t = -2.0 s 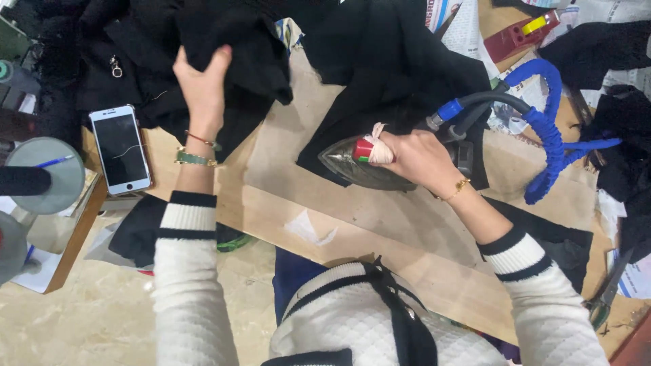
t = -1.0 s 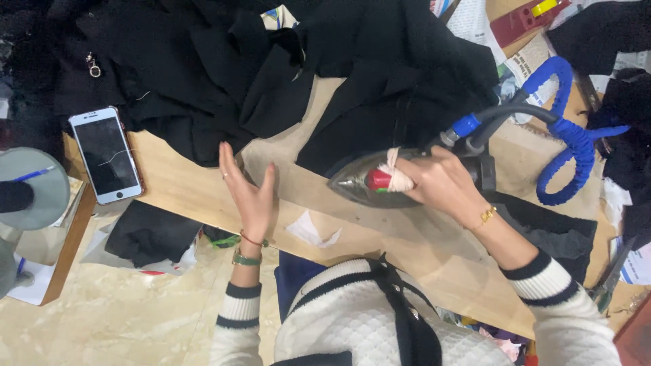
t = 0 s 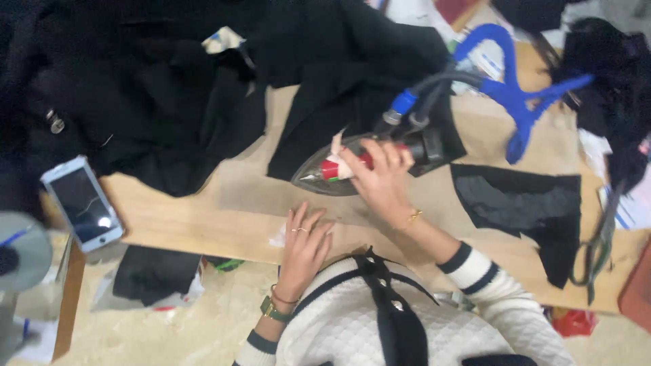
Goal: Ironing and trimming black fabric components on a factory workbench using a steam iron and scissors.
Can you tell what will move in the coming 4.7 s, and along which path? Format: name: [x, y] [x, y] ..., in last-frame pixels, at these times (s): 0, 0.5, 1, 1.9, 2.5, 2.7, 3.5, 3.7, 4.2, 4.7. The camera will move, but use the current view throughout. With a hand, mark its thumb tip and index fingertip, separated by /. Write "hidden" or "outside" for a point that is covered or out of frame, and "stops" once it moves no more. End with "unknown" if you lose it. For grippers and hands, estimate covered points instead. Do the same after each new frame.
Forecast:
cut black fabric panel: [549, 213] [549, 213] [549, 213] [549, 213] [549, 213] [549, 213] [642, 237] [628, 236] [618, 231] [613, 230]
curved gray interfacing strip: [514, 208] [514, 208] [514, 208] [514, 208] [514, 208] [514, 208] [528, 209] [519, 209] stops
left hand: [331, 236]/[334, 223] [395, 248]/[401, 232] [486, 249]/[497, 215] [454, 187]/[453, 181] [471, 199]/[465, 193] [469, 193]/[458, 187] [462, 194]/[453, 191] [448, 195]/[442, 193] [448, 199]/[438, 193] [494, 248]/[504, 217]
right hand: [353, 167]/[342, 154] [429, 240]/[440, 224] [522, 247]/[540, 235] [602, 199]/[608, 188] [596, 231]/[604, 222] [593, 229]/[602, 220] [587, 237]/[597, 228] [586, 238]/[595, 228] [575, 234]/[584, 223] [575, 247]/[587, 231]

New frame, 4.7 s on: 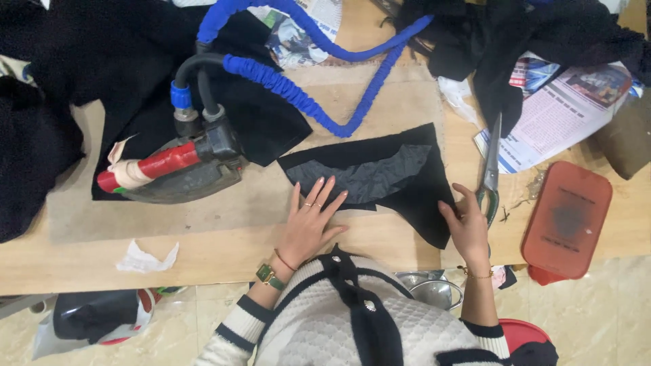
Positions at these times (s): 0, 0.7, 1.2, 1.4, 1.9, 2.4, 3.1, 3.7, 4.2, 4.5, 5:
steam iron with red handle: [171, 167] [171, 167] [171, 167] [171, 167] [171, 167] [171, 167] [168, 170] [189, 186] [260, 196] [263, 126] [224, 136]
cut black fabric panel: [415, 189] [404, 200] [402, 200] [405, 202] [406, 207] [403, 203] [347, 199] stops
curved gray interfacing strip: [361, 179] [364, 181] [361, 182] [360, 182] [361, 190] [328, 201] [212, 198] stops
left hand: [349, 226]/[348, 192] [351, 229]/[350, 194] [349, 230]/[346, 194] [346, 230]/[341, 194] [330, 225]/[311, 183] [298, 239]/[283, 202] [141, 252]/[134, 244] [138, 225]/[116, 210] [185, 216]/[164, 185] stops
right hand: [443, 206]/[456, 186] [403, 188]/[409, 168] [407, 173]/[411, 153] [412, 169]/[418, 149] [422, 179]/[430, 156] [364, 198]/[371, 171] [161, 177]/[150, 161] [192, 197]/[177, 189] [252, 205]/[240, 195] [257, 130]/[248, 110] [219, 131]/[208, 121]

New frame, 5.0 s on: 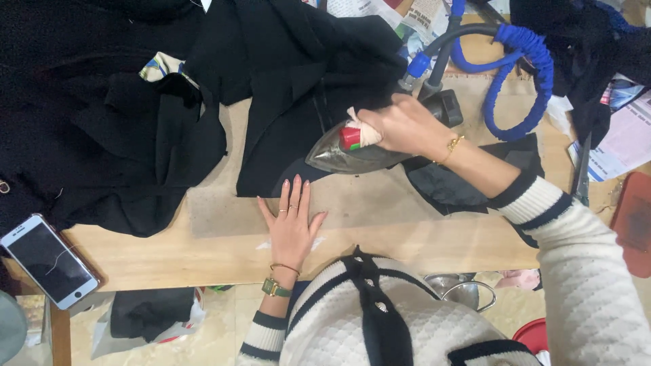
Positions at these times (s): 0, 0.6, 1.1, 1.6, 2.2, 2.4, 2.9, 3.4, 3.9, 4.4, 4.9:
left hand: [326, 211]/[310, 181] [331, 212]/[318, 187] [423, 188]/[422, 172] [435, 200]/[432, 182] [438, 209]/[433, 190] [437, 211]/[433, 192] [436, 219]/[433, 203] [431, 231]/[428, 220] [430, 230]/[417, 229] [427, 235]/[421, 226] [429, 237]/[423, 224]
right hand: [370, 132]/[363, 123] [375, 132]/[372, 128] [374, 133]/[371, 128] [373, 140]/[374, 134] [376, 134]/[377, 131] [376, 136]/[376, 129] [374, 131]/[374, 124] stops

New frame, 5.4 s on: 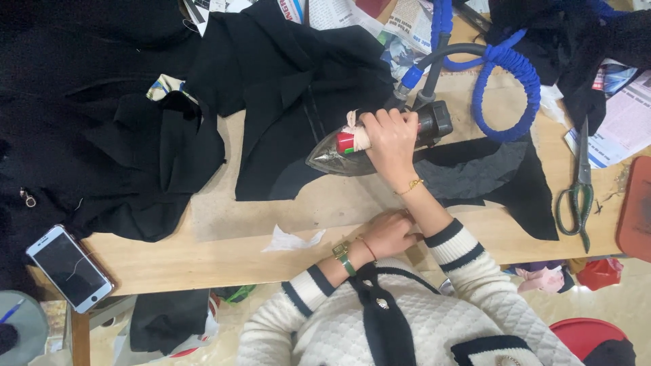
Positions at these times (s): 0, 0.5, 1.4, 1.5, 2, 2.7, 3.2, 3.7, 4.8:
left hand: [424, 234]/[419, 222] [345, 217]/[343, 198] [328, 202]/[297, 175] [328, 202]/[297, 175] [327, 202]/[297, 176] [319, 202]/[287, 181] [318, 210]/[287, 189] stops

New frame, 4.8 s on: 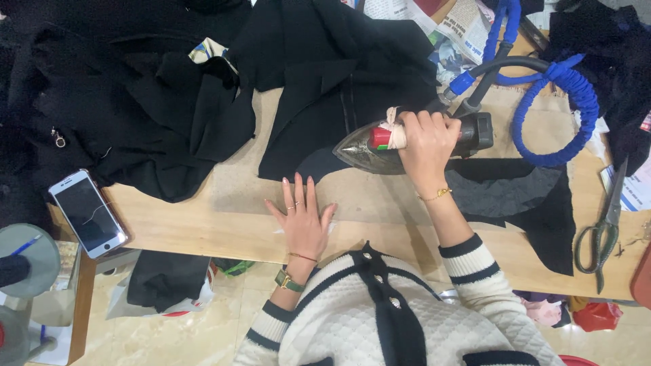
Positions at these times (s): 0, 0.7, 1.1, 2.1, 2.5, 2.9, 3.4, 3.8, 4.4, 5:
small white fabric scrap: [280, 230] [280, 230] [280, 230] [248, 201] [223, 174] stops
left hand: [336, 203]/[310, 178] [339, 205]/[315, 178] [346, 231]/[335, 202] [245, 200]/[234, 195] [242, 199]/[198, 191] [322, 205]/[307, 181] [346, 202]/[329, 173] stops

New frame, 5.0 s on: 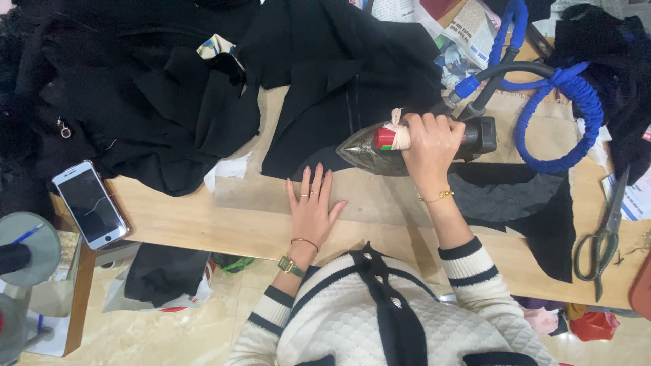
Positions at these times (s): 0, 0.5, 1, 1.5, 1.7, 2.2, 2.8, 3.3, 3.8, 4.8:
left hand: [347, 202]/[331, 172] [347, 202]/[330, 172] [346, 201]/[331, 172] [347, 201]/[331, 173] [347, 201]/[331, 173] [325, 193]/[301, 171] [315, 187]/[303, 177] stops

